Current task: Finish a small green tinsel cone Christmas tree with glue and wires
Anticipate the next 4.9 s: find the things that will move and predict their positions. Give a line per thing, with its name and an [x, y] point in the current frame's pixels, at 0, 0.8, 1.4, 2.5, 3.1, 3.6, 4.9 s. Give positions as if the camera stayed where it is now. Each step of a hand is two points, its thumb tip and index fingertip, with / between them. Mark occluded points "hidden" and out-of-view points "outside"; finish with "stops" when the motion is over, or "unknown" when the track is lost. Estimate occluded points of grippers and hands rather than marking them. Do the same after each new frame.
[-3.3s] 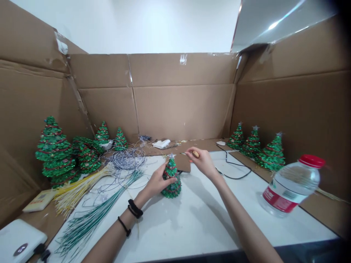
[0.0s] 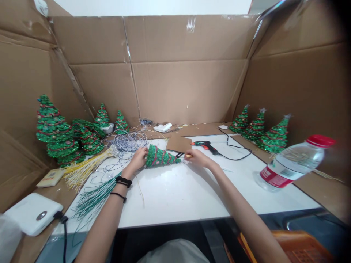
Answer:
right hand: [187, 158]/[189, 161] [185, 159]/[181, 160] [185, 157]/[181, 159] [188, 158]/[187, 159] [186, 156]/[187, 158] [185, 157]/[185, 158] [185, 157]/[184, 159]

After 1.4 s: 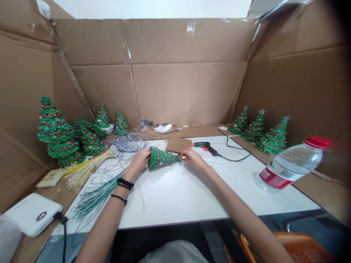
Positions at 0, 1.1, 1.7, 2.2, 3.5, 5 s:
left hand: [151, 156]/[154, 157] [149, 156]/[148, 163] [146, 169]/[149, 165] [148, 166]/[149, 163] [150, 165]/[154, 162] [132, 158]/[134, 160]

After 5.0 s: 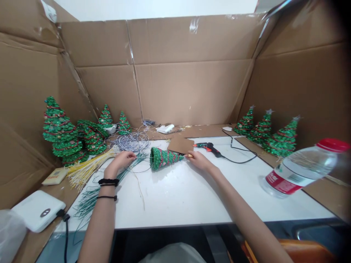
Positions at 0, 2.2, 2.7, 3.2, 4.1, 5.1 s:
hot glue gun: [208, 148] [208, 148] [208, 148] [205, 145] [200, 141] [192, 148]
right hand: [186, 155]/[189, 160] [182, 155]/[184, 160] [182, 156]/[184, 160] [208, 143]/[208, 144] [201, 144]/[205, 143] [194, 151]/[196, 148]

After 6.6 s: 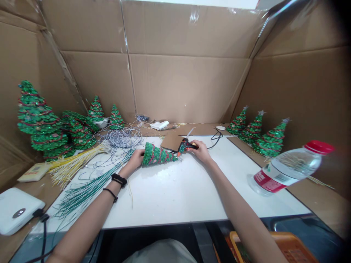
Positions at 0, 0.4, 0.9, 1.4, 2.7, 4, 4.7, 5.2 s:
hot glue gun: [185, 145] [185, 145] [185, 145] [185, 146] [196, 135] [200, 135] [202, 140] [201, 141]
right hand: [188, 148]/[189, 146] [188, 148]/[190, 147] [188, 148]/[190, 147] [188, 148]/[190, 147] [197, 139]/[200, 137] [201, 140]/[204, 138] [203, 144]/[207, 144] [201, 144]/[206, 145]

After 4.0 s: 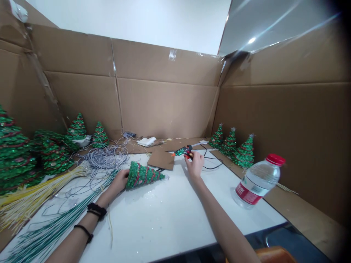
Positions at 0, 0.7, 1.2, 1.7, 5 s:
hot glue gun: [185, 151] [187, 156] [186, 157] [186, 159] [188, 162]
right hand: [186, 156]/[190, 154] [189, 159]/[193, 159] [188, 160]/[192, 161] [188, 162]/[192, 162] unknown

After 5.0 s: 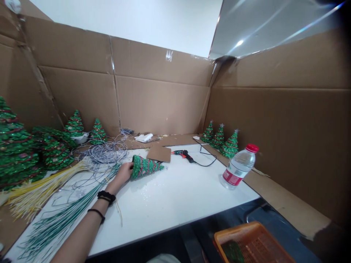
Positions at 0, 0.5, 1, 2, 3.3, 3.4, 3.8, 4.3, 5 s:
wooden-handled needle tool: hidden hidden [155, 230] [165, 164] [165, 165] [165, 165] [183, 155] [180, 164] [176, 167]

